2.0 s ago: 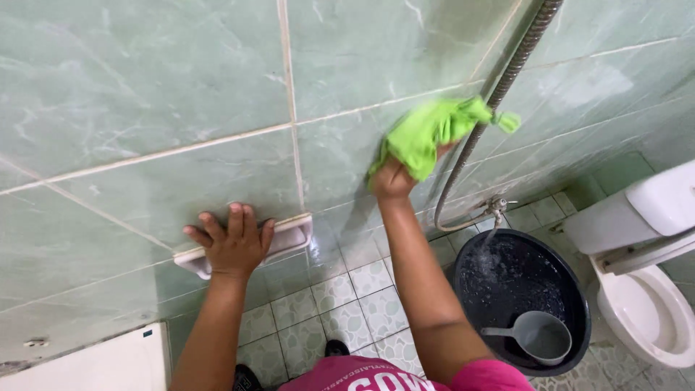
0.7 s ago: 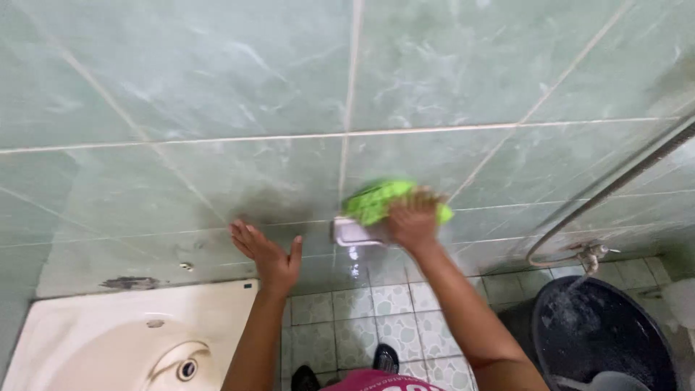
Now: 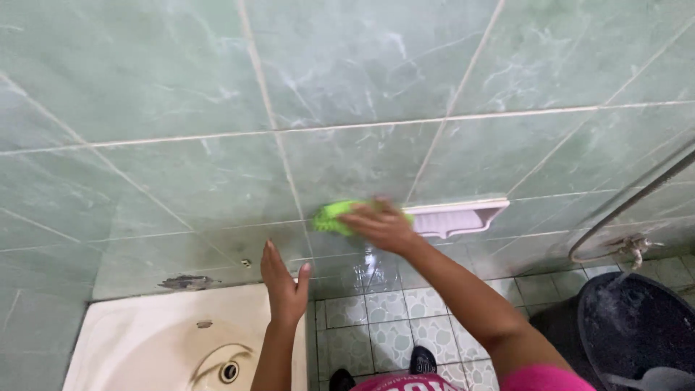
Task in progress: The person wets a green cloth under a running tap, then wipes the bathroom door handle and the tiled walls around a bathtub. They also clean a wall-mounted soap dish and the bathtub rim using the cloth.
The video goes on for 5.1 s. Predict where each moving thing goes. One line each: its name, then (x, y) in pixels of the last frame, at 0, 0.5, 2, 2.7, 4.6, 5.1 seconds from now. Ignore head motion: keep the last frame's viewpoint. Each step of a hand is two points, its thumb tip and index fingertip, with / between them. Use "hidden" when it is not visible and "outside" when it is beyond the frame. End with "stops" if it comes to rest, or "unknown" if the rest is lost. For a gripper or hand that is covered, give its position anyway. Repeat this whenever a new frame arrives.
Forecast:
green cloth: (342, 217) (318, 129) (423, 227) (475, 241) (374, 269) (365, 271)
left hand: (308, 266)/(271, 244) (293, 276)/(256, 255) (427, 264)/(403, 234) (434, 266)/(420, 239) (333, 309)/(307, 289) (314, 311)/(288, 292)
right hand: (364, 222)/(343, 218) (284, 34)/(303, 43) (430, 261)/(411, 233) (463, 251)/(462, 226) (354, 282)/(338, 274) (374, 266)/(358, 266)

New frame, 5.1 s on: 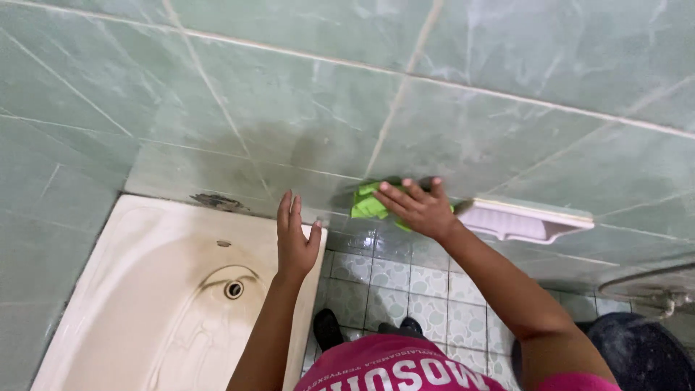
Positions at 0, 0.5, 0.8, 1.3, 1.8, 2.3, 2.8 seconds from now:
green cloth: (378, 202) (327, 197) (299, 194) (437, 48) (178, 42) (180, 147) outside
left hand: (318, 222)/(299, 196) (295, 222)/(274, 198) (279, 229)/(254, 206) (321, 205)/(306, 177) (264, 241)/(236, 217) (217, 254)/(184, 233) (197, 293)/(164, 277)

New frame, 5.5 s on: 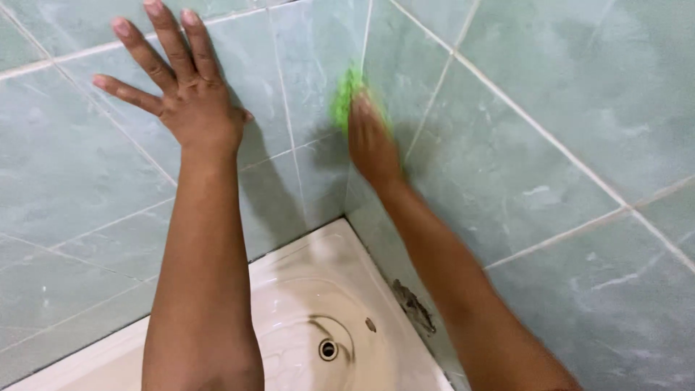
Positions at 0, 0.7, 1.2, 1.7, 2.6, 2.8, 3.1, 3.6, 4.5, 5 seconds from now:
green cloth: (350, 100) (400, 106) (432, 318) (486, 353) outside outside outside outside outside outside
left hand: (234, 93)/(192, 10) (218, 157)/(212, 111) outside/(273, 373) (338, 380)/(309, 345) outside/(414, 387) outside outside outside outside outside
right hand: (362, 127)/(356, 104) (408, 117)/(400, 79) (446, 334)/(436, 315) unknown

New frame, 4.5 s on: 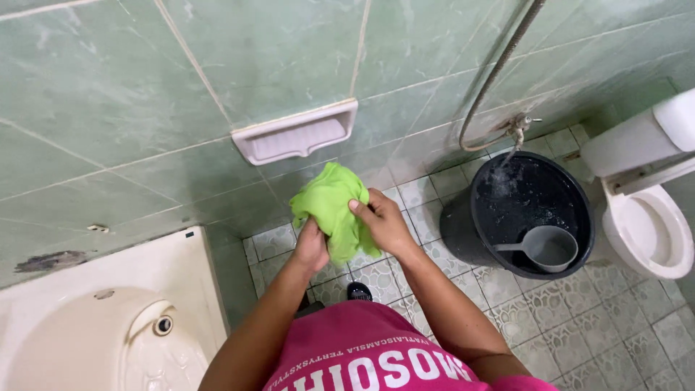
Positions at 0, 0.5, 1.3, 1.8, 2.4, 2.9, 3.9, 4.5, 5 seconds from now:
green cloth: (332, 206) (364, 220) (324, 168) (86, 140) (269, 59) (197, 85) (344, 60) (261, 193) (231, 196)
left hand: (310, 197)/(334, 189) (318, 208)/(332, 196) (282, 210)/(272, 173) (140, 178)/(42, 157) (171, 112)/(111, 63) (178, 104)/(174, 63) (86, 137)/(96, 152) (145, 148)/(130, 137) (125, 144)/(115, 118)
right hand: (351, 208)/(351, 208) (393, 199)/(390, 186) (336, 190)/(348, 153) (143, 153)/(103, 152) (240, 103)/(234, 77) (170, 129)/(165, 82) (347, 67)/(345, 40) (297, 127)/(274, 155) (269, 125)/(247, 144)

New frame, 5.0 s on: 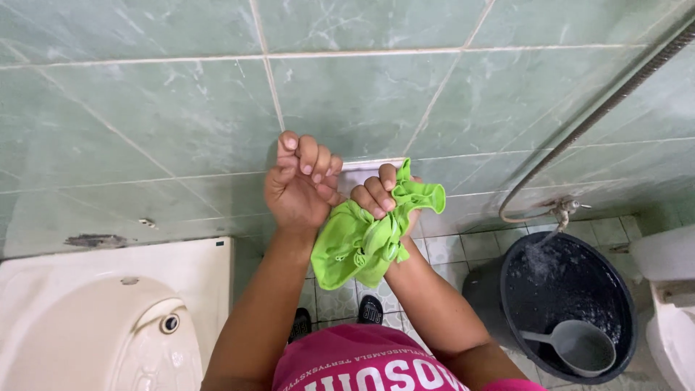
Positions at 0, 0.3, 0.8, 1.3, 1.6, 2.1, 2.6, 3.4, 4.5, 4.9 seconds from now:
green cloth: (369, 231) (372, 232) (380, 235) (383, 255) (371, 267) (378, 231) (379, 234) (394, 242) (387, 243) (383, 235)
left hand: (290, 171)/(286, 148) (291, 174)/(284, 154) (294, 174)/(280, 161) (295, 177)/(279, 165) (302, 178)/(290, 158) (312, 185)/(299, 158) (308, 189)/(295, 161) (312, 182)/(293, 165) (296, 166)/(308, 166) (303, 178)/(313, 181)
right hand: (417, 176)/(395, 190) (418, 176)/(394, 189) (434, 190)/(402, 210) (426, 236)/(374, 247) (411, 260)/(360, 263) (422, 181)/(401, 200) (424, 177)/(401, 193) (446, 210)/(404, 229) (435, 211)/(389, 230) (435, 182)/(407, 204)

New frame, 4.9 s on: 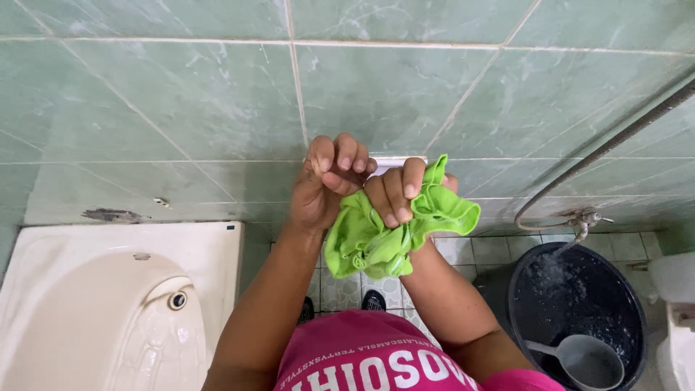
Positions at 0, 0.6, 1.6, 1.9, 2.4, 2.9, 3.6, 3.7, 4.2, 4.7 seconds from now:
green cloth: (391, 228) (402, 244) (386, 199) (385, 197) (392, 179) (393, 167) (379, 188) (379, 188) (394, 162) (407, 152)
left hand: (314, 165)/(324, 170) (319, 162)/(326, 167) (338, 167)/(320, 123) (339, 162)/(315, 122) (338, 163)/(315, 125) (345, 161)/(321, 119) (344, 162)/(314, 100) (342, 164)/(311, 100) (342, 158)/(311, 101) (334, 163)/(318, 112)
right hand: (447, 179)/(418, 198) (458, 205)/(420, 228) (367, 251)/(359, 229) (364, 251)/(358, 228) (362, 246)/(366, 224) (364, 241)/(372, 218) (373, 241)/(371, 218) (374, 239)/(371, 217) (367, 233)/(373, 208) (378, 225)/(386, 202)

